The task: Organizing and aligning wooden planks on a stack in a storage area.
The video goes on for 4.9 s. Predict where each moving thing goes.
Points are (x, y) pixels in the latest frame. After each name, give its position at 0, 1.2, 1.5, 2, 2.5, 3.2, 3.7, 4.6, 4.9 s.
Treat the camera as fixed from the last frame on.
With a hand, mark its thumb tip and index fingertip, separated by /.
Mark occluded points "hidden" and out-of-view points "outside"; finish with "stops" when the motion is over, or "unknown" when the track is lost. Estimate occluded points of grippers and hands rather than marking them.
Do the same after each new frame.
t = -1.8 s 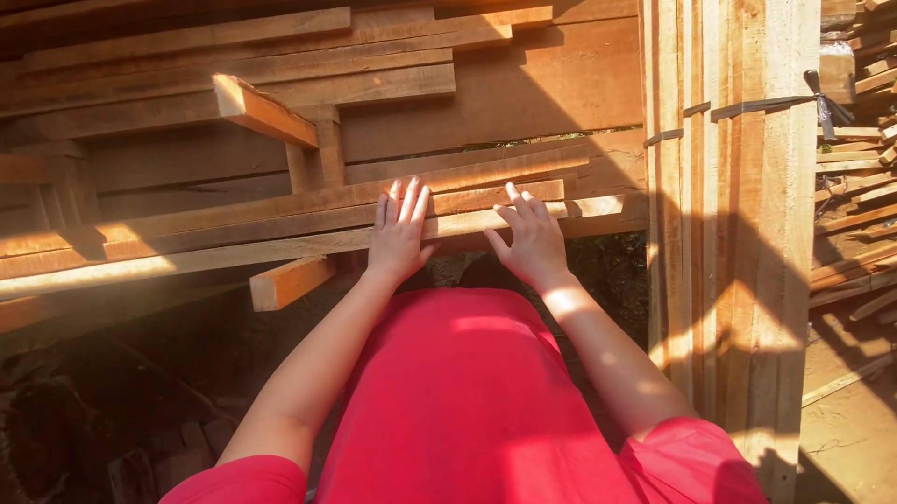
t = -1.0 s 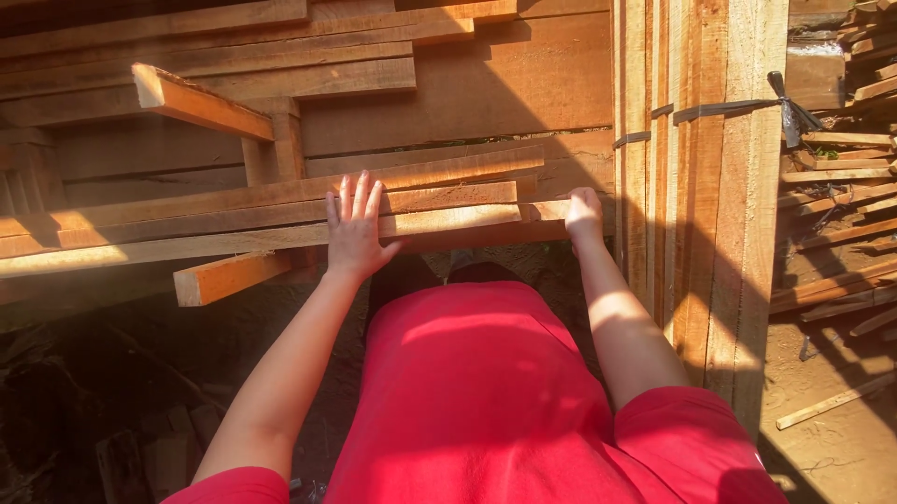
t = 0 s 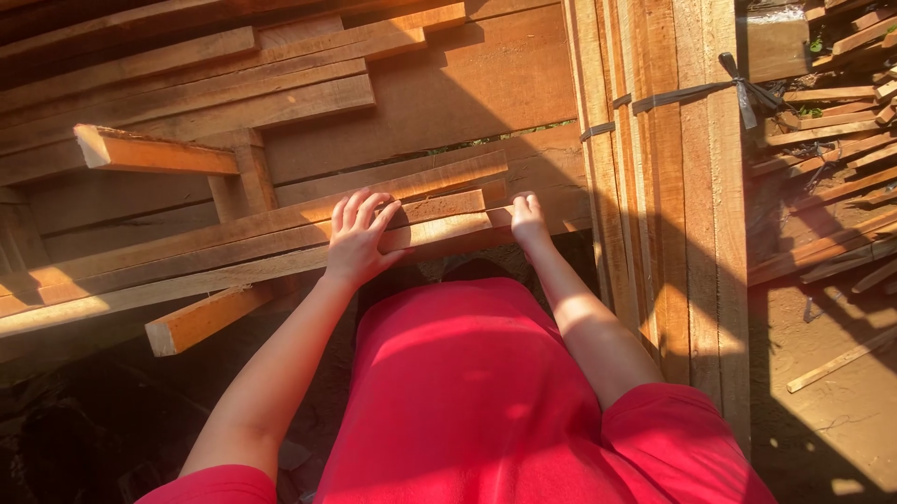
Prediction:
right hand: (513, 215)/(512, 214) (455, 237)/(475, 221) (460, 242)/(481, 205) (495, 234)/(495, 207) (534, 173)/(505, 183) (508, 170)/(501, 190) (499, 200)/(490, 213) (501, 198)/(506, 195) (488, 230)/(492, 203)

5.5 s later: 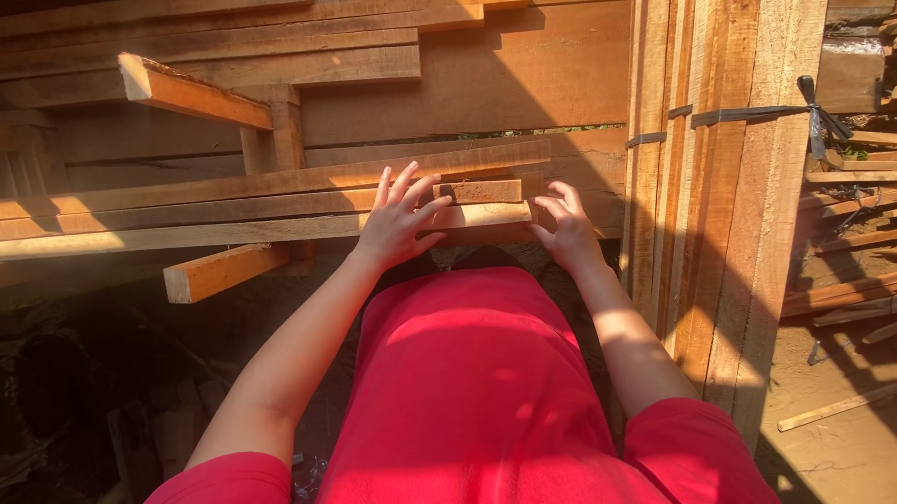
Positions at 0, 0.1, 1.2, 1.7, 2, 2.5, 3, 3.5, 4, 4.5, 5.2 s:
reddish-brown wooden plank: (266, 207) (266, 207) (278, 205) (272, 205) (270, 205) (267, 203) (286, 199) (300, 206) (300, 206) (296, 210) (296, 212)
long orange-brown wooden plank: (273, 183) (273, 183) (273, 183) (273, 183) (273, 183) (273, 183) (273, 183) (289, 135) (285, 149) stops
left hand: (439, 236)/(446, 197) (447, 233)/(454, 204) (472, 203)/(468, 175) (464, 207)/(463, 180) (462, 206)/(462, 179) (463, 203)/(461, 175) (489, 199)/(491, 173) (469, 160)/(442, 112) (471, 202)/(465, 181) (460, 203)/(458, 187) (468, 234)/(472, 207)
right hand: (530, 225)/(535, 198) (529, 225)/(536, 198) (550, 202)/(537, 190) (517, 193)/(512, 195) (501, 206)/(515, 202) (499, 207)/(496, 188) (532, 208)/(542, 159) (536, 186)/(539, 186) (542, 191)/(543, 190) (544, 181)/(545, 169) (544, 176)/(543, 173)

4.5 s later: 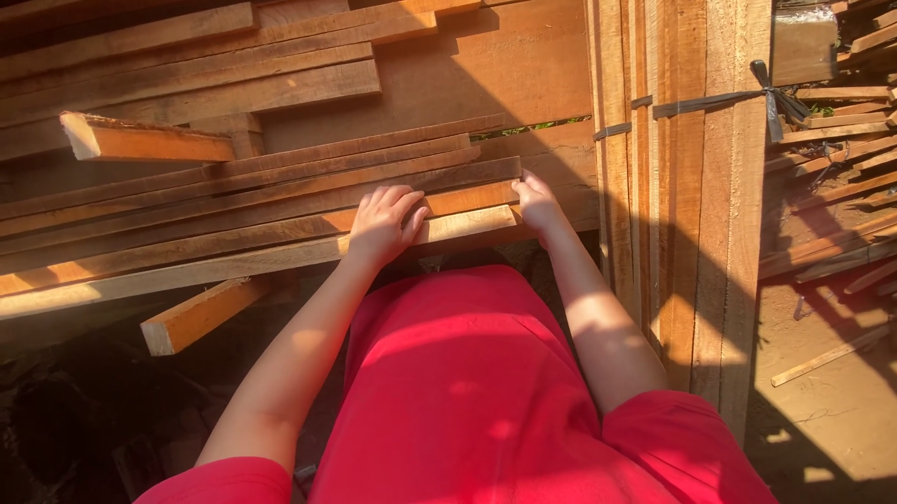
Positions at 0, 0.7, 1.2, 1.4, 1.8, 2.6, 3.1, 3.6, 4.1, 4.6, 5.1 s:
brown wooden plank: (252, 196) (252, 196) (252, 196) (252, 196) (252, 196) (251, 194) (223, 205) (210, 217) (207, 218) (200, 218) (192, 223)
left hand: (425, 212)/(423, 195) (437, 243)/(437, 216) (401, 208)/(396, 188) (361, 202)/(352, 181) (365, 205)/(354, 188) (222, 204)/(227, 195) (200, 218)/(188, 197) (205, 238)/(193, 222) (213, 236)/(212, 214) (214, 224)/(211, 210) (193, 205)/(165, 163)
right hand: (511, 180)/(512, 167) (508, 177)/(510, 172) (508, 170)/(509, 159) (502, 162)/(505, 160) (509, 162)/(508, 160) (384, 190)/(383, 161) (377, 182)/(377, 163) (379, 202)/(382, 182) (379, 209)/(371, 181) (373, 199)/(371, 181) (341, 174)/(337, 142)

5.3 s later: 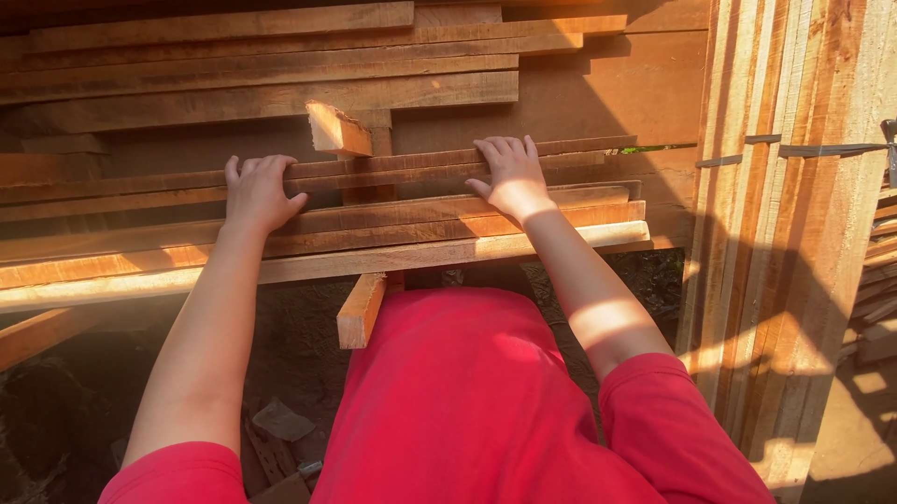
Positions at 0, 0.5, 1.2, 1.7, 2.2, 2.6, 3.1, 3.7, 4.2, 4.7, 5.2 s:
long orange-brown wooden plank: (329, 168) (338, 184) (340, 226) (343, 238) (343, 238) (343, 238) (343, 238) (343, 238) (343, 238) (431, 238) (403, 238)
dark-edged brown wooden plank: (329, 183) (338, 199) (324, 196) (324, 196) (324, 196) (330, 196) (332, 219) (346, 223) (433, 216) (409, 215) (399, 214)
left hand: (303, 198)/(291, 162) (321, 192)/(297, 189) (332, 244)/(313, 219) (329, 246)/(320, 232) (293, 199)/(280, 190) (301, 191)/(284, 190) (320, 229)/(291, 206) (326, 227)/(303, 211) (427, 237)/(419, 222) (568, 220)/(531, 191) (557, 214)/(535, 192)
right hand: (470, 185)/(476, 145) (455, 181)/(471, 169) (478, 230)/(488, 201) (483, 234)/(488, 214) (482, 199)/(489, 191) (470, 185)/(487, 172) (486, 218)/(508, 190) (501, 216)/(508, 193) (664, 184)/(658, 174) (666, 176)/(629, 178) (617, 189)/(606, 184)

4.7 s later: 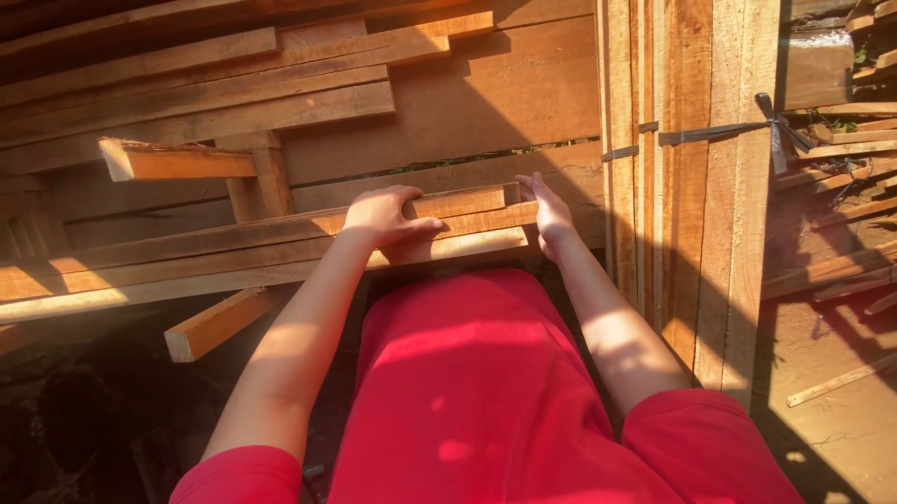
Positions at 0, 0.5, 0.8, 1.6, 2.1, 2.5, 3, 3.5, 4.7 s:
dark-edged brown wooden plank: (266, 231) (269, 229) (282, 225) (277, 224) (289, 221) (289, 230) (280, 237) (268, 244) (284, 224)
left hand: (440, 224)/(416, 196) (436, 218)/(423, 196) (439, 211)/(425, 193) (439, 205)/(425, 184) (456, 215)/(448, 177) (455, 211)/(450, 197) (361, 196)/(352, 212) (390, 250)/(363, 210) (334, 206)/(334, 215)
right hand: (535, 172)/(514, 175) (516, 186)/(513, 181) (524, 184)/(521, 168) (505, 204)/(505, 201) (534, 195)/(527, 180) (532, 179)/(520, 171) (526, 182)/(509, 183) (541, 182)/(537, 201) (454, 192)/(458, 178)

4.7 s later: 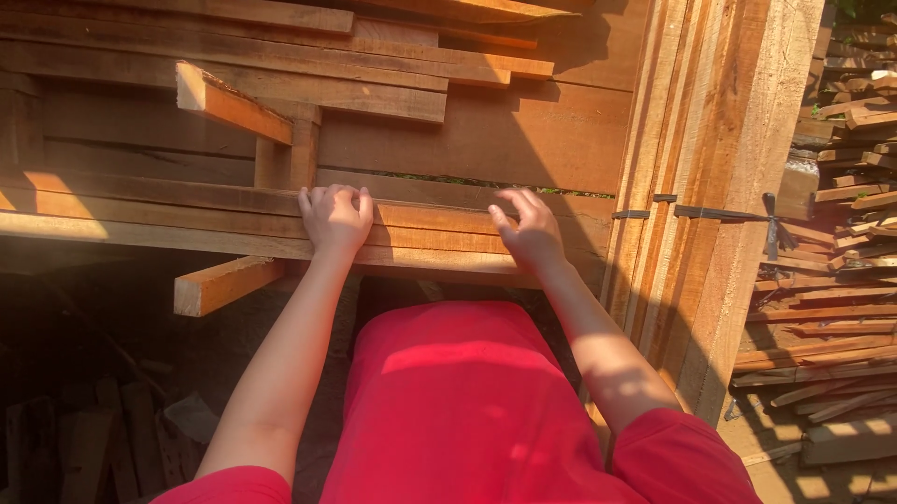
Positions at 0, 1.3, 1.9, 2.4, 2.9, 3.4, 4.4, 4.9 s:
long pale wooden plank: (266, 246) (266, 246) (266, 246) (266, 246) (266, 246) (266, 246) (247, 238) (258, 240)
long orange-brown wooden plank: (266, 225) (266, 225) (266, 225) (266, 225) (266, 225) (266, 225) (235, 214) (262, 221)
dark-edged brown wooden plank: (266, 200) (266, 200) (266, 200) (266, 200) (266, 200) (266, 200) (247, 194) (274, 201)
left hand: (363, 191)/(356, 200) (159, 167)/(161, 173) (152, 179)/(160, 186) (81, 151)/(95, 149) outside outside outside outside
right hand: (495, 206)/(497, 195) (386, 199)/(398, 195) (176, 196)/(209, 182) (80, 184)/(149, 177) (46, 192)/(130, 193) (41, 224)/(112, 196) (82, 242)/(91, 156) (220, 241)/(253, 264)

